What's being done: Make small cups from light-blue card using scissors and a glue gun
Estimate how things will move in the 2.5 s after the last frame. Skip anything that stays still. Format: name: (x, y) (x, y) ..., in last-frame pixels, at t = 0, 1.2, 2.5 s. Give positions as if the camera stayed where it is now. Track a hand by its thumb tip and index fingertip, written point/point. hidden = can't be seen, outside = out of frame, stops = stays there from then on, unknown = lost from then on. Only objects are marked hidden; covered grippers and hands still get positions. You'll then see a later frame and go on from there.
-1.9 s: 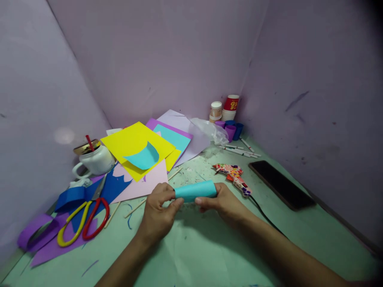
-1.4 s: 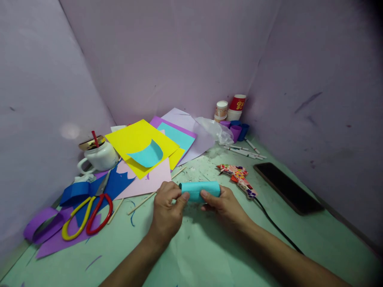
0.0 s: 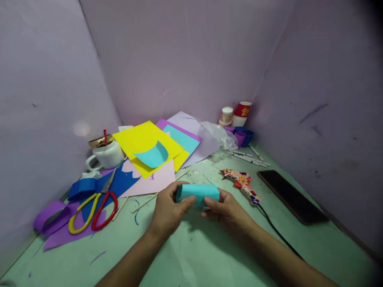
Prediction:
light-blue card tube: (198, 195) (197, 191) (206, 213)
left hand: (196, 196)/(188, 183) (194, 189)/(187, 185) (201, 202)/(196, 210)
right hand: (203, 198)/(200, 194) (205, 195)/(206, 184) (200, 210)/(198, 211)

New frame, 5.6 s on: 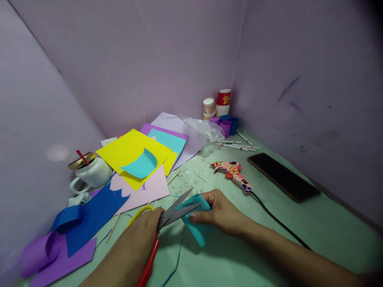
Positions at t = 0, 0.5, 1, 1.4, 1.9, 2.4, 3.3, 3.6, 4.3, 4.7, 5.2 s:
light-blue card tube: (196, 218) (196, 218) (194, 222) (195, 223) (194, 224) (195, 226) (197, 209) (192, 207) (187, 209) (180, 208) (176, 212)
scissors with red and yellow handles: hidden (158, 227) (161, 225) (163, 226) (165, 227) (168, 227) (132, 201) (133, 204) stops
right hand: (189, 221)/(185, 216) (190, 222)/(188, 218) (188, 228)/(182, 225) (188, 226)/(181, 223) (188, 228)/(179, 223) (189, 229)/(175, 221) (192, 201)/(188, 200) (193, 188)/(185, 193) (194, 212)/(184, 182) (193, 203)/(191, 189) (190, 208)/(189, 188)

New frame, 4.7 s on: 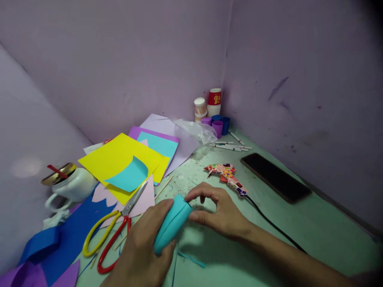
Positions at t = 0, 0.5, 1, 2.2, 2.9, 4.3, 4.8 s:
light-blue card tube: (173, 224) (168, 230) (171, 213) (187, 210) (168, 212) hidden (175, 212)
small purple card cup: (217, 128) (217, 128) (217, 128) (217, 128) (217, 128) (212, 144) (192, 204)
left hand: (167, 235)/(171, 202) (163, 245)/(177, 214) (185, 223)/(167, 193) (195, 222)/(188, 204) (179, 222)/(171, 214) unknown
right hand: (186, 219)/(184, 201) (183, 224)/(182, 199) (185, 213)/(184, 198) (183, 225)/(179, 200) (184, 242)/(173, 202) (218, 142)/(215, 141) (196, 216)/(191, 217)

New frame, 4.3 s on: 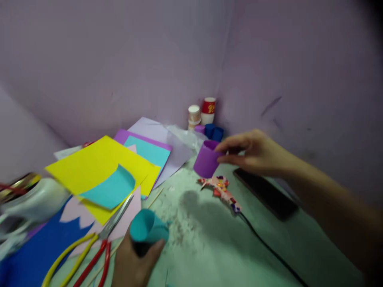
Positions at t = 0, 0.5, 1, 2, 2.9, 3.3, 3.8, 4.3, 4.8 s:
light-blue card tube: hidden (162, 238) (161, 236) (158, 235) (157, 238) (147, 232) (147, 233) (148, 234) (160, 267)
small purple card cup: (207, 159) (183, 230) (183, 230) (181, 226) (183, 224) (227, 150) (218, 137) (210, 139) (210, 143)
right hand: (214, 158)/(210, 157) (188, 246)/(183, 247) (186, 248)/(181, 248) (187, 247)/(182, 247) (191, 243)/(185, 242) (229, 153)/(224, 150) (219, 134)/(218, 133) (208, 139)/(203, 134) outside/(142, 243)

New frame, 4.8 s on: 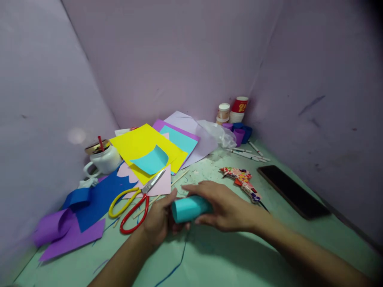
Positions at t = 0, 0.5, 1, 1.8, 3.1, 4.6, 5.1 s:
light-blue card tube: (191, 209) (192, 205) (187, 193) (200, 205) (196, 198) (207, 191) (202, 193)
left hand: (180, 192)/(185, 206) (194, 210)/(187, 191) (181, 191)/(177, 183) (189, 201)/(190, 203) (201, 213)/(197, 207) (163, 244)/(164, 232) (195, 204)/(190, 215)
right hand: (196, 225)/(180, 190) (191, 224)/(189, 197) (215, 174)/(205, 180) (195, 227)/(194, 185) (199, 203)/(193, 190) (208, 188)/(202, 180) (201, 199)/(204, 194)

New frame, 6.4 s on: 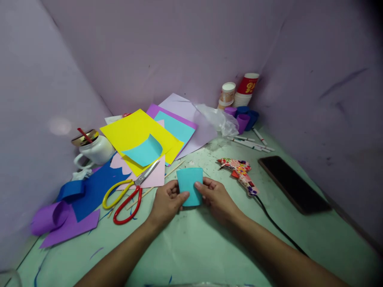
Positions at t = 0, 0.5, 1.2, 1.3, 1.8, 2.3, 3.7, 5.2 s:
light-blue card tube: (190, 187) (191, 175) (172, 184) (174, 185) (174, 181) (186, 196) (192, 202) (188, 205)
left hand: (192, 191)/(186, 191) (188, 187)/(179, 173) (172, 187)/(179, 176) (171, 185)/(182, 178) (176, 183)/(179, 176) (197, 210)/(189, 185) (182, 187)/(177, 186) (177, 188)/(170, 204)
right hand: (193, 184)/(189, 182) (191, 189)/(193, 184) (204, 175)/(202, 176) (205, 173)/(203, 176) (196, 182)/(196, 185) (202, 181)/(204, 185) (190, 197)/(185, 196) (191, 195)/(189, 195)

